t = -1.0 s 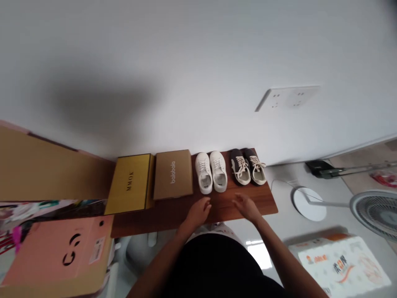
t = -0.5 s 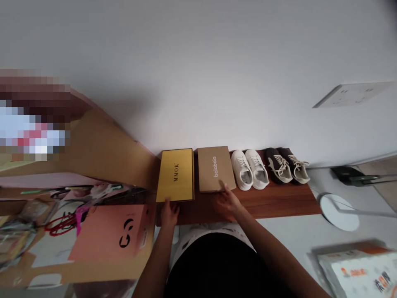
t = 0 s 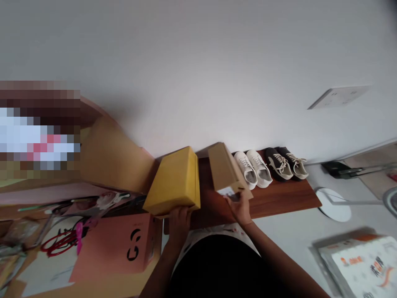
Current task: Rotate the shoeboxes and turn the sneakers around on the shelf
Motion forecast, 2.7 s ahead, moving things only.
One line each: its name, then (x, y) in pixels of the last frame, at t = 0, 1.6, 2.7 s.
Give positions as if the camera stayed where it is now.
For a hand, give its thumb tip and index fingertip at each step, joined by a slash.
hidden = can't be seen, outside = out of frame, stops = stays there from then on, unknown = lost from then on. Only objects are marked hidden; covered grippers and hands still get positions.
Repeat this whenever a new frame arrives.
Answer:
yellow shoebox: (174, 182) (194, 174) (194, 174)
left hand: (187, 212)/(185, 208) (251, 181)/(245, 178) (288, 177)/(283, 175)
right hand: (227, 197)/(232, 192) (273, 175)/(269, 178) (309, 169)/(305, 175)

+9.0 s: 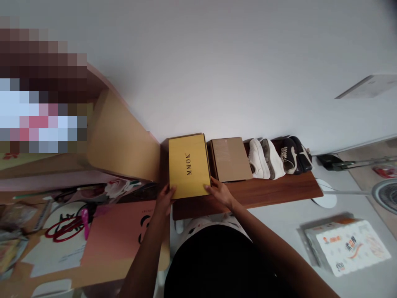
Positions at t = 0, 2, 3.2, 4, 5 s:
left hand: (176, 187)/(173, 182) (220, 165)/(214, 165) (231, 173)/(221, 167) (224, 172)/(220, 170) (223, 175)/(215, 172)

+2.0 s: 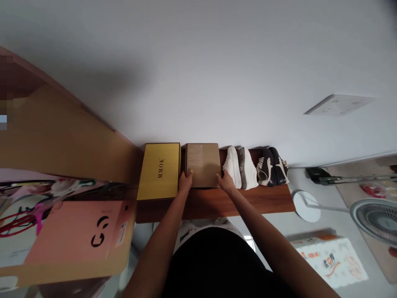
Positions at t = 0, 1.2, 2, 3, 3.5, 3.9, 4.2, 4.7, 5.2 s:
left hand: (192, 172)/(188, 170) (195, 182)/(188, 174) (191, 180)/(190, 176) (190, 182)/(185, 178) (190, 179)/(185, 176) (189, 178)/(184, 174) (190, 178)/(183, 173) (234, 186)/(227, 176) (235, 185)/(232, 181)
right hand: (217, 175)/(219, 170) (210, 178)/(204, 175) (217, 181)/(218, 170) (225, 176)/(220, 174) (221, 175)/(216, 175) unknown

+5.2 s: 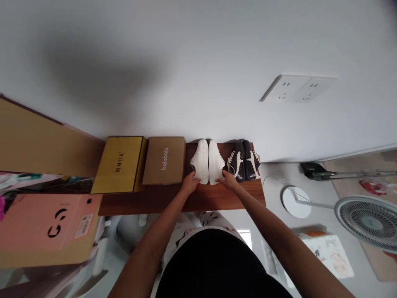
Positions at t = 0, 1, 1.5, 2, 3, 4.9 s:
yellow shoebox: (120, 164) (120, 164) (120, 164) (120, 164) (120, 164) (113, 168)
left hand: (200, 180)/(198, 177) (203, 176)/(202, 179) (203, 177)/(203, 172) (237, 181)/(234, 179) (238, 175)/(238, 175) (102, 192)/(96, 193)
right hand: (217, 180)/(221, 179) (208, 178)/(208, 176) (209, 178)/(209, 173) (250, 177)/(252, 175) (246, 175)/(246, 172) (174, 178)/(175, 181)

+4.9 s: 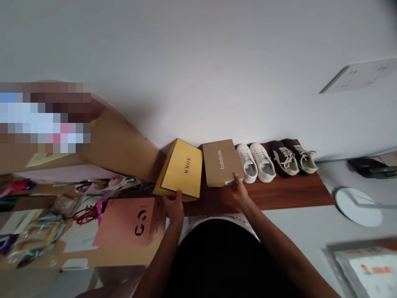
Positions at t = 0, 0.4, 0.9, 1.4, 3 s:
black sneaker with cream laces: (283, 158) (283, 158) (283, 158) (283, 158) (291, 153)
left hand: (179, 189)/(173, 191) (186, 199)/(190, 196) (196, 206)/(194, 199) (257, 174)/(258, 174) (294, 167)/(287, 163)
right hand: (235, 175)/(233, 178) (213, 186)/(214, 183) (221, 196)/(218, 189) (264, 172)/(262, 170) (320, 163)/(314, 168)

